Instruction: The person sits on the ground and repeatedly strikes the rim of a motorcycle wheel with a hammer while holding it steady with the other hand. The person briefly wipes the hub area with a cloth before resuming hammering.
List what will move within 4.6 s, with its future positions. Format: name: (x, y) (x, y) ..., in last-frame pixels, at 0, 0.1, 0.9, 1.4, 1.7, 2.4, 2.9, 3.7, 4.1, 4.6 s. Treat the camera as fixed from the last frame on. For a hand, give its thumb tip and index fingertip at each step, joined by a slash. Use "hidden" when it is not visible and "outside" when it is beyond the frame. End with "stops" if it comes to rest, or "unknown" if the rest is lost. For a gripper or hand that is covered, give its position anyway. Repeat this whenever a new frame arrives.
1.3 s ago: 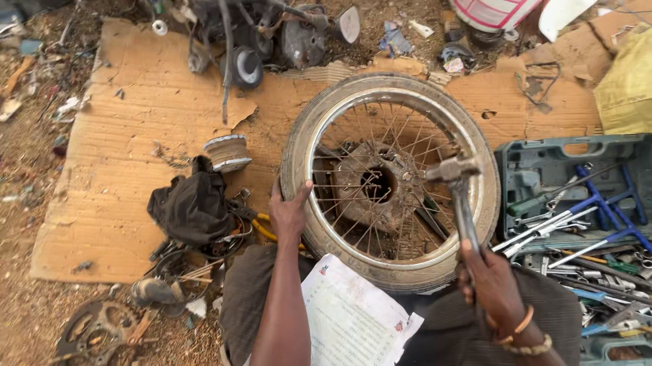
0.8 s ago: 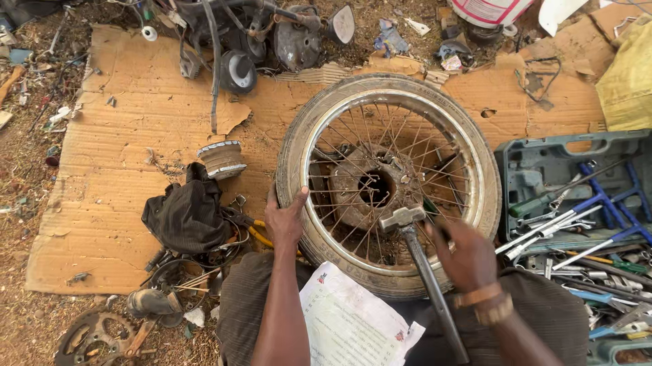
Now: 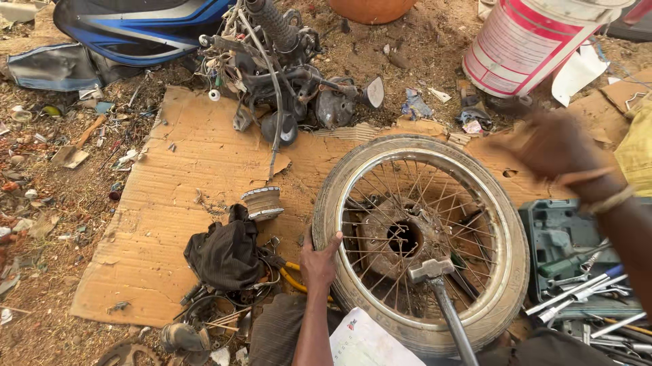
metal hammer with long dark handle: (446, 308) (446, 308) (446, 308) (446, 308) (446, 308) (446, 308) (486, 314) (518, 261) (502, 254) (459, 257)
right hand: (494, 148)/(500, 130) (517, 108)/(538, 90) (450, 232)/(453, 227) (440, 241)/(438, 234) (434, 242)/(439, 235) (445, 327)/(458, 295) (473, 322)/(479, 305) (489, 284)/(512, 259) (490, 282)/(509, 253) (453, 274)/(466, 245)

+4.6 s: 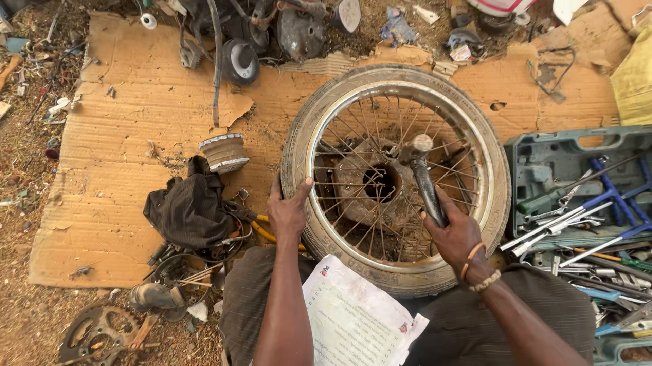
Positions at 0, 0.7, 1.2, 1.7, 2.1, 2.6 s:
metal hammer with long dark handle: (431, 199) (464, 183) (461, 180) (463, 183) (437, 188) (435, 195)
right hand: (427, 216)/(442, 185) (456, 202)/(477, 176) (455, 200)/(469, 180) (455, 200)/(462, 194) (431, 202)/(441, 202) (431, 210)/(440, 220)

